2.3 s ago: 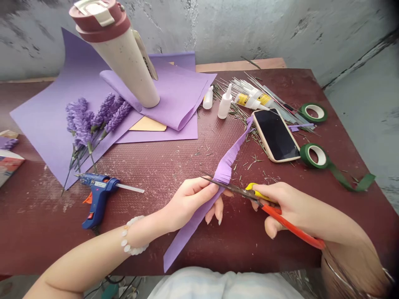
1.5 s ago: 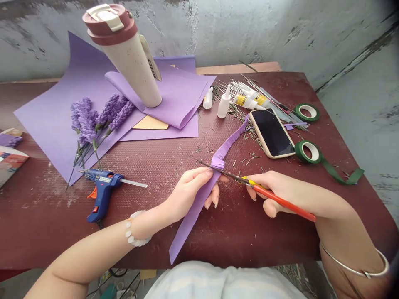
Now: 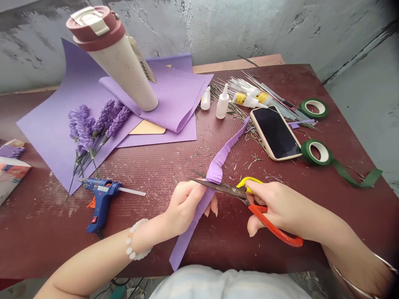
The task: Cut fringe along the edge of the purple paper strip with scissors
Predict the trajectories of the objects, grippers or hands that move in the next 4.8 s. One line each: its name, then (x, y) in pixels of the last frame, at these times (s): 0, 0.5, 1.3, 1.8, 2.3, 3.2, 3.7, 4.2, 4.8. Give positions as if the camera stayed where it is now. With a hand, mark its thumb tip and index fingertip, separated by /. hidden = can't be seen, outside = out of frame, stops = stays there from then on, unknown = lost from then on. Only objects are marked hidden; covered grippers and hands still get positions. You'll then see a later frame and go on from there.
scissors with red and yellow handles: (246, 197) (246, 200) (246, 202) (246, 202) (250, 203) (246, 187) (251, 194) (254, 192) (246, 185)
purple paper strip: (211, 184) (213, 186) (213, 187) (213, 187) (216, 190) (206, 174) (210, 180) (212, 184) (206, 176)
left hand: (211, 176)/(217, 215) (208, 180)/(217, 213) (207, 180)/(217, 216) (207, 182)/(218, 220) (211, 187)/(225, 213) (216, 171)/(210, 183) (220, 184)/(210, 195) (214, 175)/(222, 198) (212, 167)/(219, 188)
right hand: (239, 227)/(259, 207) (239, 235)/(259, 210) (238, 239)/(258, 213) (238, 236)/(259, 214) (249, 247)/(261, 212) (239, 214)/(252, 193) (246, 237)/(259, 202) (251, 228)/(260, 209) (244, 212)/(258, 203)

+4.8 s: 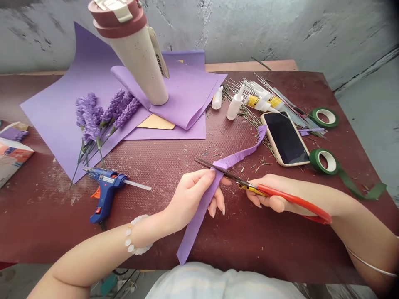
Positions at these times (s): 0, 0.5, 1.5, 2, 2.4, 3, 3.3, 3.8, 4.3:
scissors with red and yellow handles: (254, 188) (255, 190) (249, 184) (247, 184) (247, 185) (249, 186) (250, 185) (252, 189) (257, 193)
purple paper strip: (217, 175) (221, 177) (215, 168) (215, 167) (215, 168) (216, 168) (215, 168) (216, 169) (220, 175)
left hand: (226, 167)/(228, 189) (227, 170)/(231, 193) (224, 169)/(216, 182) (230, 168)/(214, 191) (230, 168)/(215, 192) (229, 170)/(214, 188) (228, 171)/(214, 186) (229, 173)/(222, 187) (221, 174)/(231, 196)
right hand: (253, 214)/(265, 206) (258, 218)/(266, 206) (246, 212)/(262, 191) (241, 211)/(258, 191) (236, 212)/(257, 192) (237, 199)/(262, 194) (240, 197)/(264, 194) (248, 202)/(263, 198) (258, 213)/(276, 210)

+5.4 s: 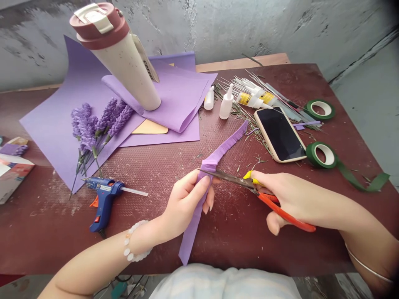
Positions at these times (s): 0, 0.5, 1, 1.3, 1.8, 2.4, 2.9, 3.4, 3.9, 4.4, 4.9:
purple paper strip: (206, 172) (208, 171) (214, 174) (208, 172) (210, 176) (204, 173) (207, 170) stops
left hand: (215, 173)/(213, 191) (217, 173)/(209, 191) (219, 177)/(217, 195) (216, 172)/(217, 189) (219, 177)/(221, 195) (213, 169)/(216, 184) (218, 169)/(206, 185) (220, 172)/(209, 186) (217, 171)/(209, 187) (219, 172)/(213, 188) (218, 174)/(217, 190)
right hand: (255, 234)/(264, 199) (254, 229)/(263, 198) (260, 238)/(265, 204) (259, 237)/(262, 203) (258, 219)/(265, 205) (259, 222)/(264, 204) (248, 220)/(260, 195) (247, 219)/(260, 195) (247, 206)/(262, 198) (249, 201)/(263, 200) (250, 203)/(262, 204)

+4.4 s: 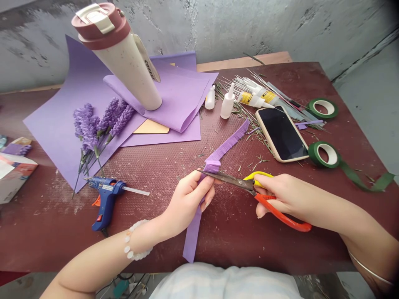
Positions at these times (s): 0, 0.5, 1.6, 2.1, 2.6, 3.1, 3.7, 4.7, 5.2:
scissors with red and yellow handles: (251, 189) (253, 191) (257, 192) (258, 193) (257, 194) (256, 195) (257, 194) (250, 185) (249, 185)
purple paper strip: (210, 170) (210, 171) (214, 178) (218, 179) (216, 180) (216, 180) (216, 180) (211, 168) (209, 168)
left hand: (220, 172)/(214, 188) (219, 173)/(218, 190) (219, 176)/(224, 197) (224, 177)/(229, 198) (223, 175)/(229, 197) (222, 175)/(230, 197) (223, 175)/(228, 197) (219, 174)/(212, 186) (220, 173)/(209, 190)
right hand: (250, 200)/(264, 200) (251, 202)/(263, 204) (266, 227)/(270, 209) (259, 222)/(272, 209) (261, 216)/(275, 212) (258, 212)/(277, 213) (265, 224)/(272, 213) (250, 217)/(263, 191) (250, 202)/(264, 195)

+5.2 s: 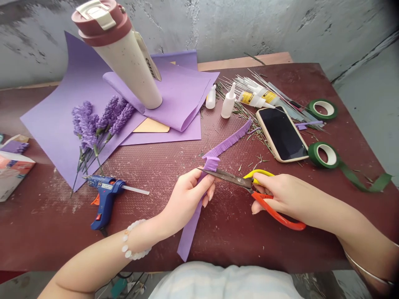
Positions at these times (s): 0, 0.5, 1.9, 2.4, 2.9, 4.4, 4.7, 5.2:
scissors with red and yellow handles: (249, 185) (258, 190) (256, 192) (255, 192) (256, 192) (247, 186) (248, 188) (249, 190)
left hand: (221, 172)/(210, 189) (219, 171)/(220, 187) (218, 170)/(222, 189) (220, 168)/(225, 186) (223, 173)/(225, 187) (224, 173)/(215, 191) stops
right hand: (250, 201)/(264, 195) (254, 209)/(268, 207) (258, 221)/(271, 210) (262, 219)/(273, 209) (258, 215)/(268, 211) (237, 215)/(255, 193) (236, 225)/(261, 197) (239, 211)/(264, 200)

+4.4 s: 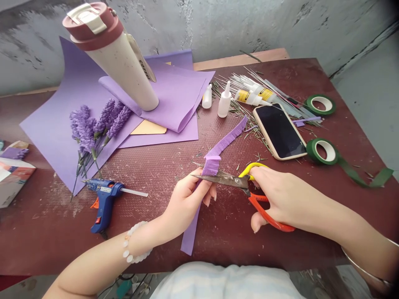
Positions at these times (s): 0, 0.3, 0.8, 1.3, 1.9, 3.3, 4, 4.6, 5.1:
scissors with red and yellow handles: (246, 185) (246, 187) (247, 189) (251, 190) (261, 193) (259, 197) (259, 195) (258, 200) (260, 194)
purple paper strip: (211, 168) (212, 168) (212, 168) (212, 168) (216, 180) (216, 192) (216, 190) (217, 193) (218, 194)
left hand: (220, 174)/(212, 192) (223, 175)/(211, 192) (224, 175)/(210, 193) (225, 177)/(213, 193) (225, 179)/(227, 190) (227, 190)/(225, 202) (224, 187)/(227, 199) (229, 192)/(228, 205) (227, 191)/(230, 207)
right hand: (236, 214)/(253, 192) (235, 224)/(259, 196) (238, 211)/(263, 199) (252, 208)/(264, 202) (267, 227)/(279, 209) (258, 227)/(275, 212) (259, 226)/(275, 213) (272, 247)/(271, 210) (260, 223)/(271, 207)

